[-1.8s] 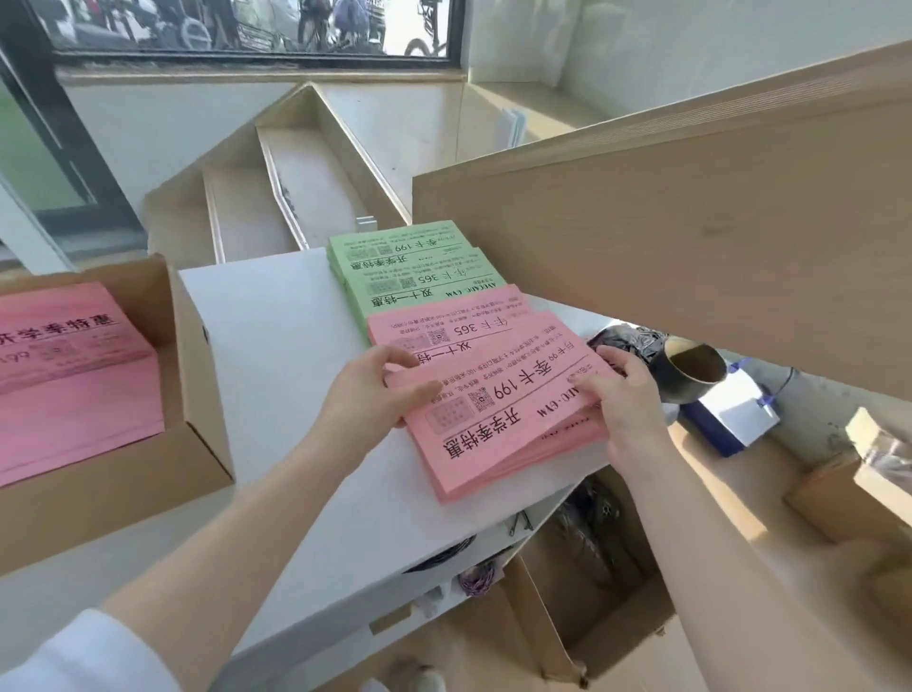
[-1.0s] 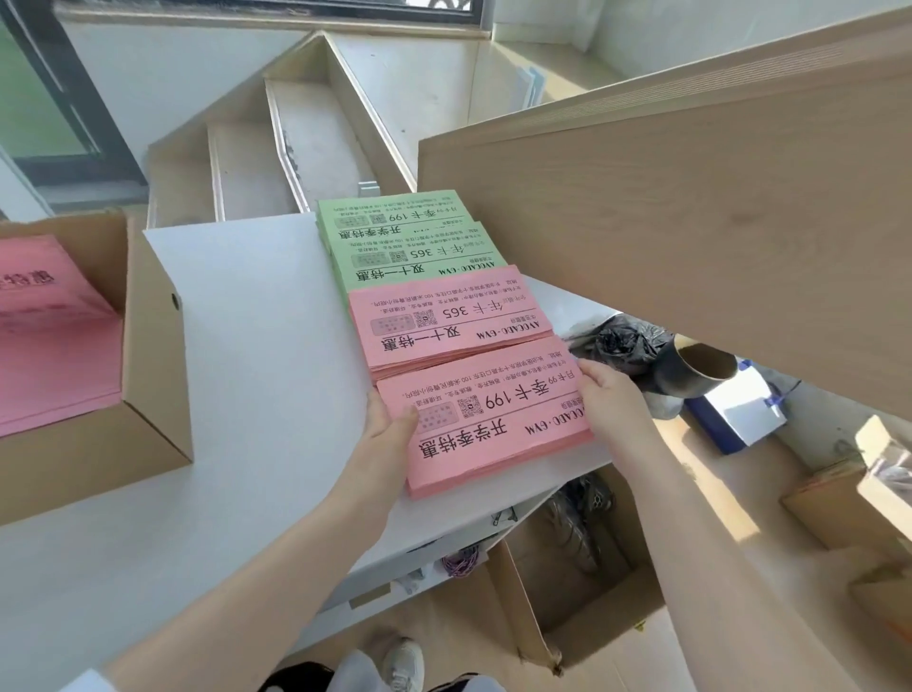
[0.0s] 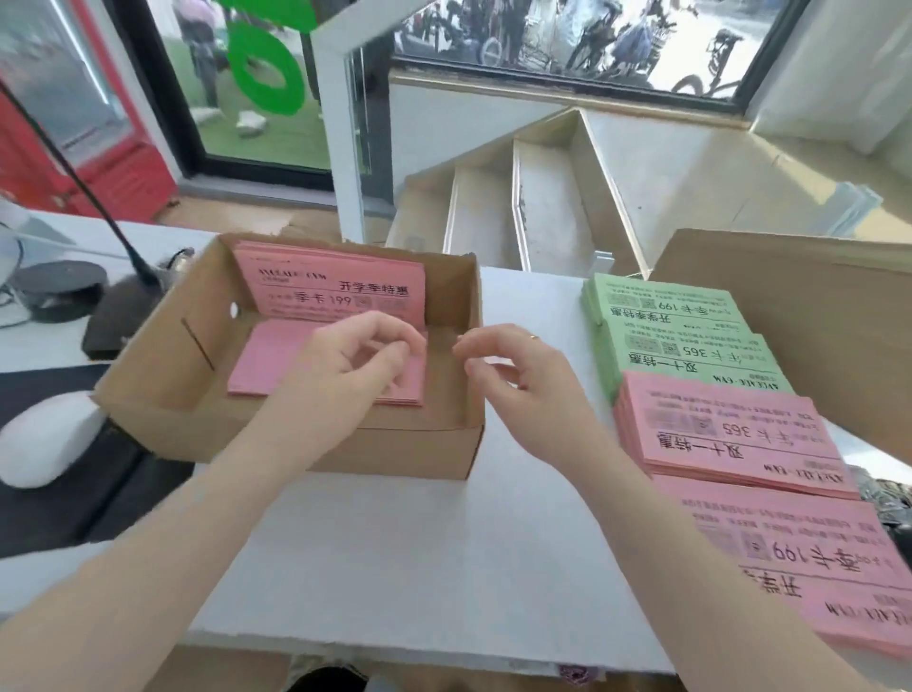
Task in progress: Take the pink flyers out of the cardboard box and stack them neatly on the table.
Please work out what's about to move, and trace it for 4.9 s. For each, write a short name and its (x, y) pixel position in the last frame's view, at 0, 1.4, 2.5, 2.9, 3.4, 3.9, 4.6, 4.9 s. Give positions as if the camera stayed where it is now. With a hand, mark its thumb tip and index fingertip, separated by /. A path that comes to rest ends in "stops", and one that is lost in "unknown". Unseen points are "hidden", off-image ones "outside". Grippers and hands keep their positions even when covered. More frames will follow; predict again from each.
bundle of pink semester-offer flyers: (332, 287) (377, 293) (380, 293) (382, 298) (374, 300) (369, 307) (371, 302) (366, 324)
bundle of pink anniversary flyers: (306, 362) (373, 384) (364, 385) (381, 329) (376, 329) (369, 334) (375, 333) (369, 339)
left hand: (411, 345)/(429, 350) (320, 368)/(344, 282) (290, 302)/(312, 287) (293, 301)/(317, 270) (288, 311)/(309, 280) (323, 277)/(338, 265) (306, 299)/(333, 246) (327, 291)/(336, 280)
right hand: (469, 361)/(447, 352) (367, 346)/(374, 347) (406, 374)/(398, 340) (402, 295)/(426, 297) (359, 301)/(385, 281) (397, 269)/(407, 226) (401, 237)/(392, 240) (348, 320)/(368, 297)

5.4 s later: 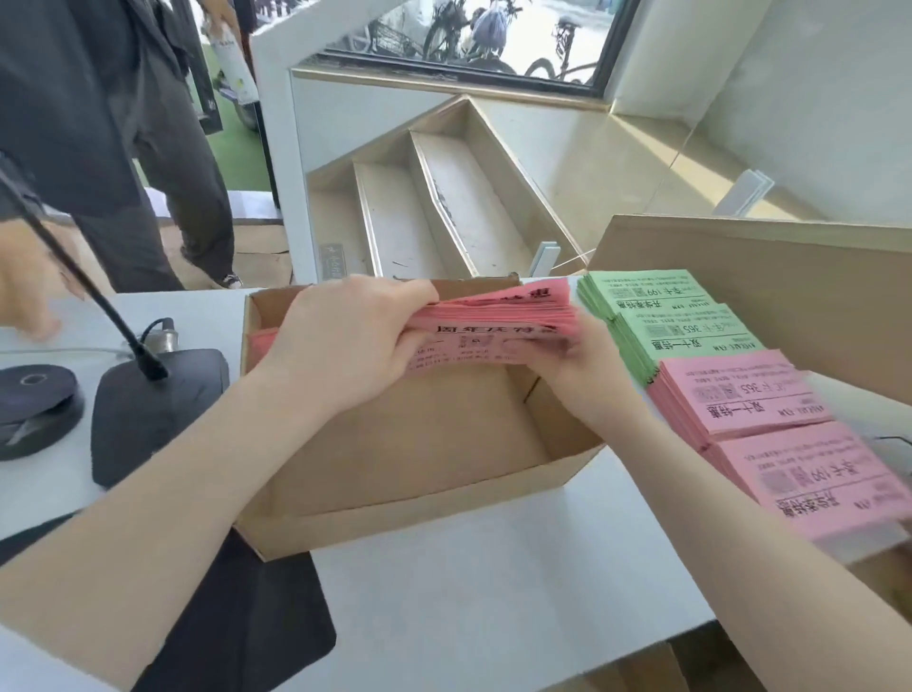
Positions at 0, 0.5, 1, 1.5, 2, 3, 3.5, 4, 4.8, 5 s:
bundle of pink semester-offer flyers: (420, 310) (627, 513) (560, 522) (548, 534) (546, 526) (802, 544) (819, 498) (780, 488) stops
bundle of pink anniversary flyers: (430, 340) (690, 657) (606, 633) (591, 629) (574, 609) (866, 592) (886, 495) (840, 478) (863, 420) (813, 384)
left hand: (437, 308)/(436, 280) (625, 661)/(592, 613) (490, 646)/(500, 608) (495, 619)/(483, 599) (494, 614)/(502, 568) (768, 562)/(761, 539) (805, 482)/(799, 444) (766, 464)/(739, 427) (783, 418)/(772, 401) (747, 376)/(746, 359)
right hand: (503, 346)/(503, 302) (711, 589)/(714, 557) (656, 602)/(648, 551) (652, 595)/(662, 557) (628, 603)/(623, 563) (866, 537)/(882, 517) outside (877, 471)/(875, 463) (891, 434)/(885, 415) (848, 391)/(840, 379)

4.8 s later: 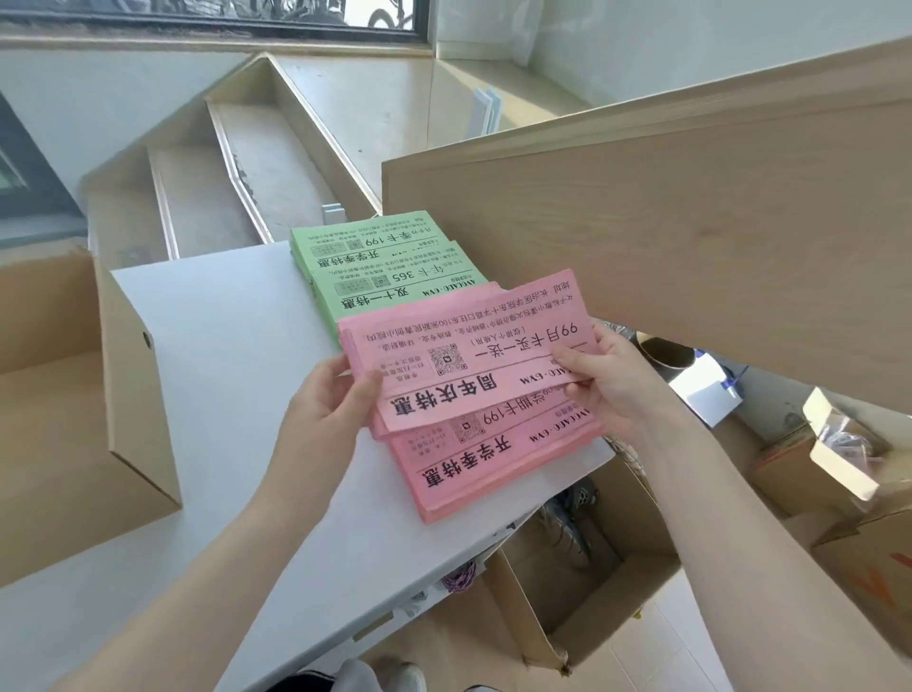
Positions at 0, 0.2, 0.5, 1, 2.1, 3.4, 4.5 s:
bundle of pink semester-offer flyers: (496, 439) (496, 439) (496, 439) (496, 439) (486, 429) (491, 433) (482, 423)
bundle of pink anniversary flyers: (477, 351) (453, 318) (444, 323) (435, 330) (441, 330) stops
left hand: (381, 369)/(380, 350) (373, 325)/(376, 304) (376, 340)/(372, 312) (376, 351)/(335, 330) (414, 427)/(392, 384) (387, 344)/(329, 325) (416, 419)/(364, 389)
right hand: (551, 355)/(549, 335) (522, 316)/(522, 303) (510, 317)/(509, 301) (518, 316)/(501, 316) (558, 383)/(554, 370) (513, 316)/(507, 325) (545, 370)/(550, 371)

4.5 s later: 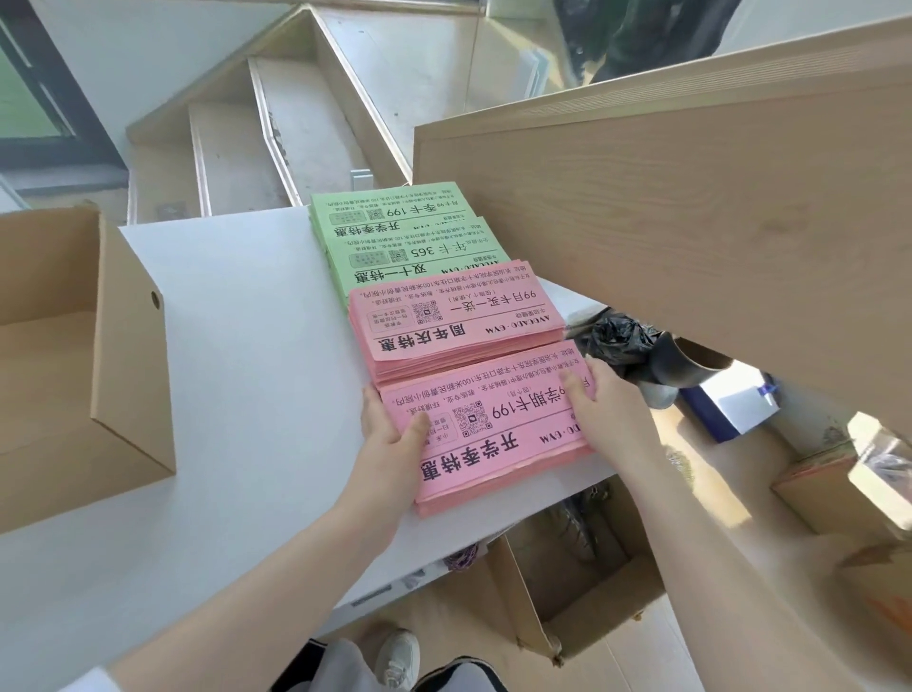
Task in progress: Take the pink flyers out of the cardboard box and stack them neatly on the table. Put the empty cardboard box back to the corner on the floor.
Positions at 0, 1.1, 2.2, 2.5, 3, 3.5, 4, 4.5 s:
bundle of pink semester-offer flyers: (492, 417) (514, 410) (514, 410) (514, 410) hidden hidden hidden hidden
shallow brown cardboard box: (68, 364) outside outside outside hidden hidden hidden hidden
left hand: (420, 407)/(369, 370) outside outside unknown
right hand: (565, 367)/(571, 367) (132, 377)/(139, 366) (269, 450)/(303, 412) (91, 678)/(120, 620) unknown

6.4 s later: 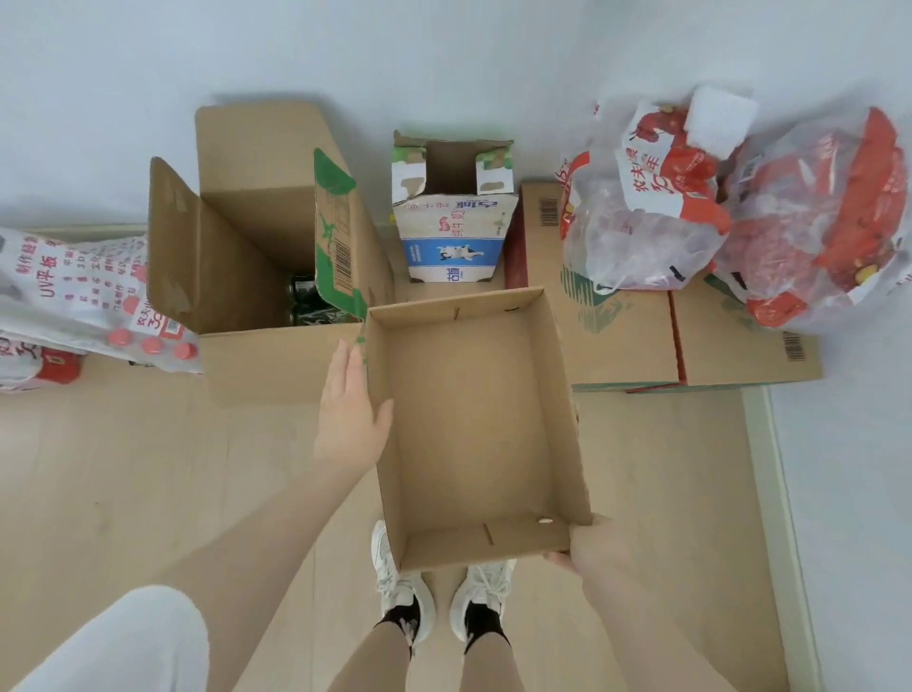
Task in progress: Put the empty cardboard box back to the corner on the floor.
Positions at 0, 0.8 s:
shallow brown cardboard box: (475, 428) (453, 371)
left hand: (383, 394)/(350, 341) (391, 408)/(394, 393)
right hand: (573, 540)/(556, 529) (506, 435)/(509, 433)

